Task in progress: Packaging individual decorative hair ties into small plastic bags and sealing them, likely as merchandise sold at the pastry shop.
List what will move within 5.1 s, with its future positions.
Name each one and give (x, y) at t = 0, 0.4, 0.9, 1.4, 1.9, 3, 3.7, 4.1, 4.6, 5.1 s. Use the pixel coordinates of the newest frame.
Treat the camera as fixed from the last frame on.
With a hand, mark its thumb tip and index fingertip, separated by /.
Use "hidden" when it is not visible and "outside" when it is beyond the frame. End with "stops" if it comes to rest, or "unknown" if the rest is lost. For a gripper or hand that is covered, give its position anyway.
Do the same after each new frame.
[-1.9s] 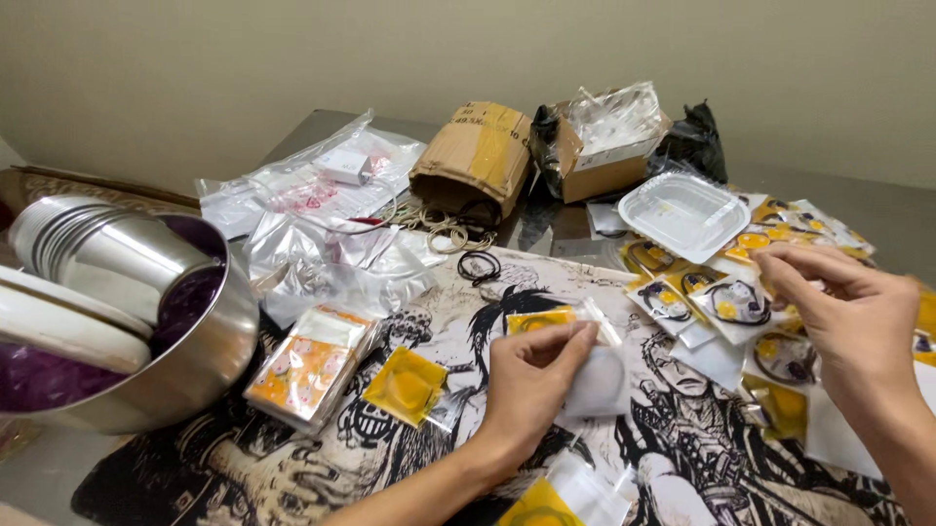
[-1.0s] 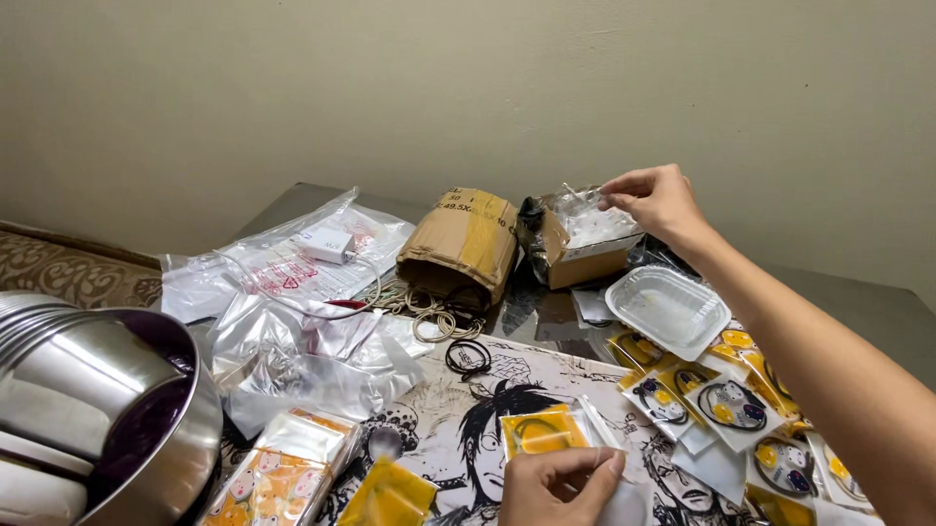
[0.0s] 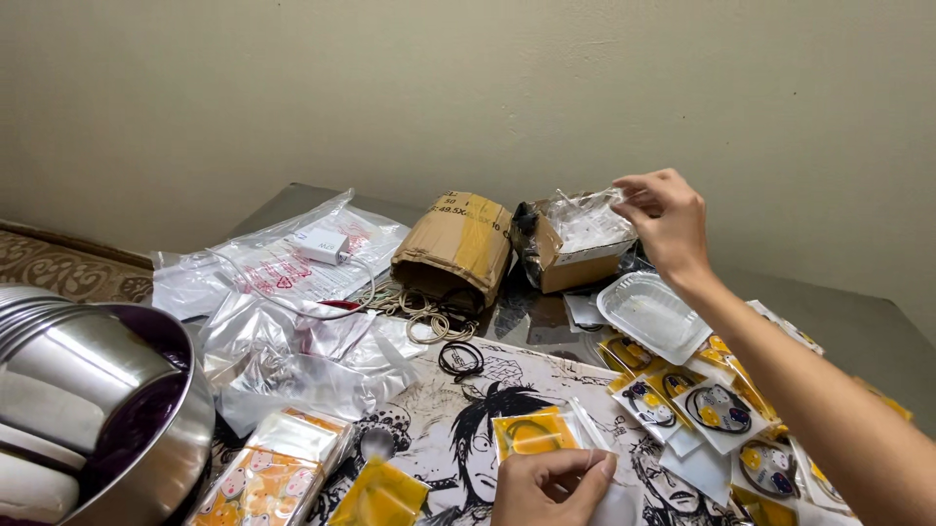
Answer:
right hand: (610, 209)/(616, 181) (590, 211)/(592, 200) (576, 230)/(581, 225) (593, 205)/(590, 220) (592, 214)/(602, 200) (577, 205)/(577, 209) (536, 229)/(549, 221) (538, 234)/(549, 216) (530, 236)/(532, 229) (539, 224)/(534, 216)

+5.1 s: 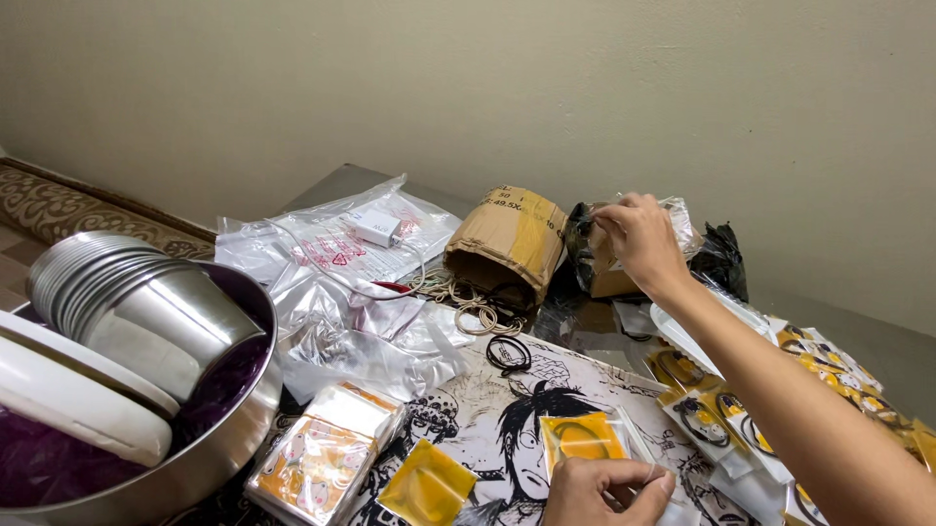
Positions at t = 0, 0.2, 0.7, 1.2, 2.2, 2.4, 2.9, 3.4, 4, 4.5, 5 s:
white-backed hair tie packet: (682, 514) (681, 515) (679, 514) (679, 517) outside outside outside outside outside outside outside
left hand: (669, 476)/(673, 479) (669, 477)/(672, 481) (669, 476)/(671, 476) (668, 477)/(671, 478) (676, 480)/(673, 464) (701, 500)/(698, 479) outside/(692, 508) outside outside/(694, 525) outside outside
right hand: (598, 225)/(593, 216) (599, 224)/(593, 219) (590, 239)/(593, 231) (587, 244)/(582, 235) (718, 441)/(702, 412) (710, 514)/(698, 494) outside/(712, 510) outside/(703, 516) outside/(704, 508) outside/(715, 503) outside

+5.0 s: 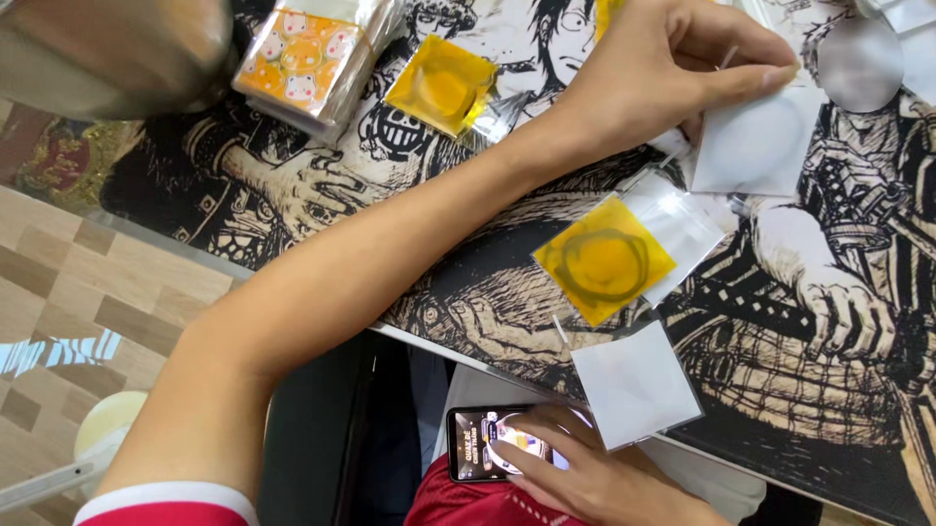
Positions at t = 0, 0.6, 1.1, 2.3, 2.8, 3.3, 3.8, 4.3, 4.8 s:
white-backed hair tie packet: (756, 140) (750, 148) (752, 145) (769, 131) (772, 134) (788, 131) (792, 134) (821, 123) (799, 129)
left hand: (785, 73)/(792, 64) (778, 86)/(785, 79) (786, 84)/(791, 78) (807, 68)/(823, 48) (822, 66)/(838, 37) (826, 64)/(842, 40) (823, 71)/(833, 50) (855, 59)/(868, 24) (788, 79)/(816, 59)
right hand: (519, 492)/(500, 455) (499, 489)/(457, 473) (500, 506)/(476, 491) outside (875, 64)/(865, 51) (841, 95)/(840, 72) (850, 95)/(845, 76) (887, 82)/(885, 48) (871, 88)/(865, 57)

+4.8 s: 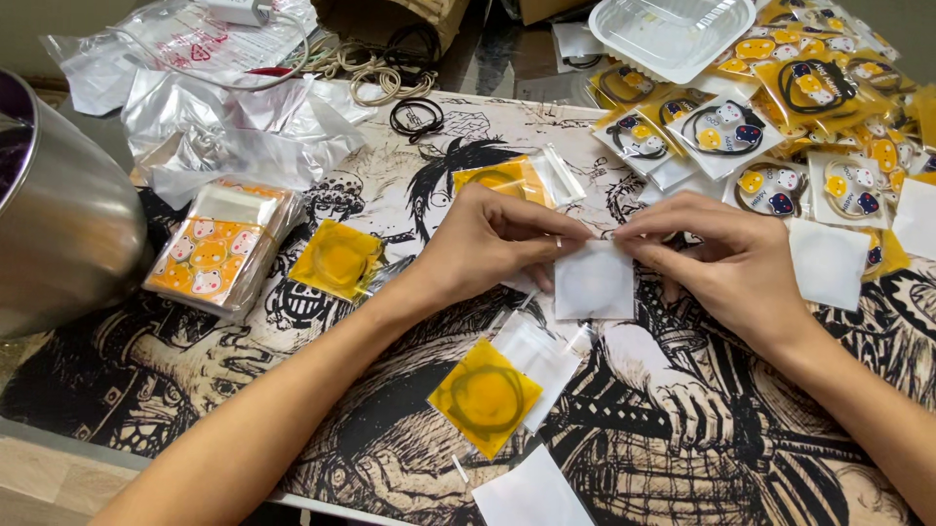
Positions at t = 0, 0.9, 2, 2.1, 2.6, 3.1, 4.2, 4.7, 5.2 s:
white-backed hair tie packet: (594, 281) (587, 285) (578, 284) (577, 281) (574, 279) (572, 251) hidden hidden (807, 164)
yellow hair tie packet: (500, 180) (500, 180) (500, 180) (500, 180) (500, 180) (500, 180) (504, 189) (518, 191) (532, 225)
left hand: (574, 249)/(590, 233) (564, 291)/(586, 242) (569, 241)/(585, 220) (570, 236)/(587, 212) (578, 257)/(593, 211) (574, 234)/(578, 178) (538, 196)/(539, 141) (537, 220)/(517, 169) (560, 217)/(568, 177)
right hand: (629, 250)/(618, 231) (640, 264)/(588, 261) (631, 279)/(599, 265) (633, 281)/(600, 265) (635, 286)/(599, 264) (647, 243)/(638, 210) (816, 176)/(822, 167) (728, 188)/(769, 180) (622, 289)/(605, 244)

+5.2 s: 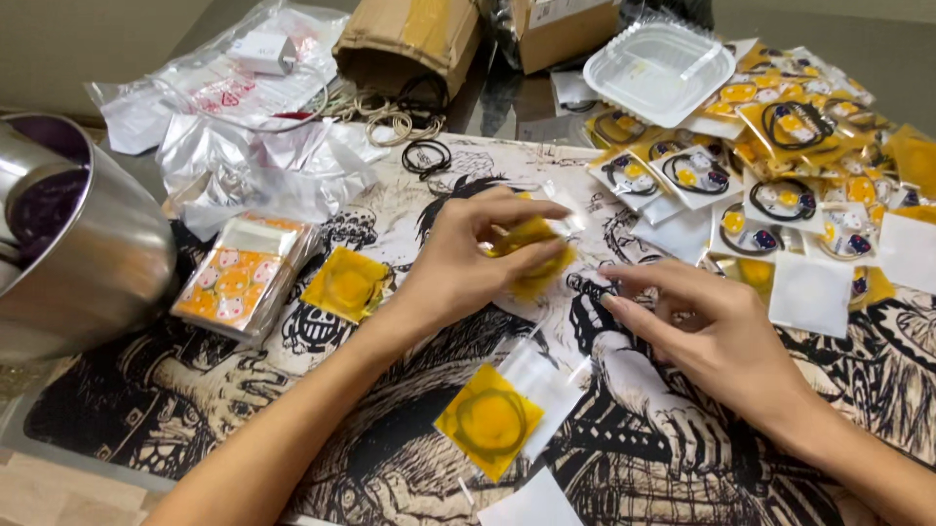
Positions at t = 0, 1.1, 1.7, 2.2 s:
yellow hair tie packet: (534, 256) (602, 300) (608, 291) (626, 260)
left hand: (558, 250)/(566, 214) (599, 269)/(604, 259) (613, 281)/(625, 251) (601, 289)/(612, 264)
right hand: (618, 316)/(601, 275) (636, 280)/(629, 254) (644, 282)/(649, 263) (649, 284)/(617, 259)

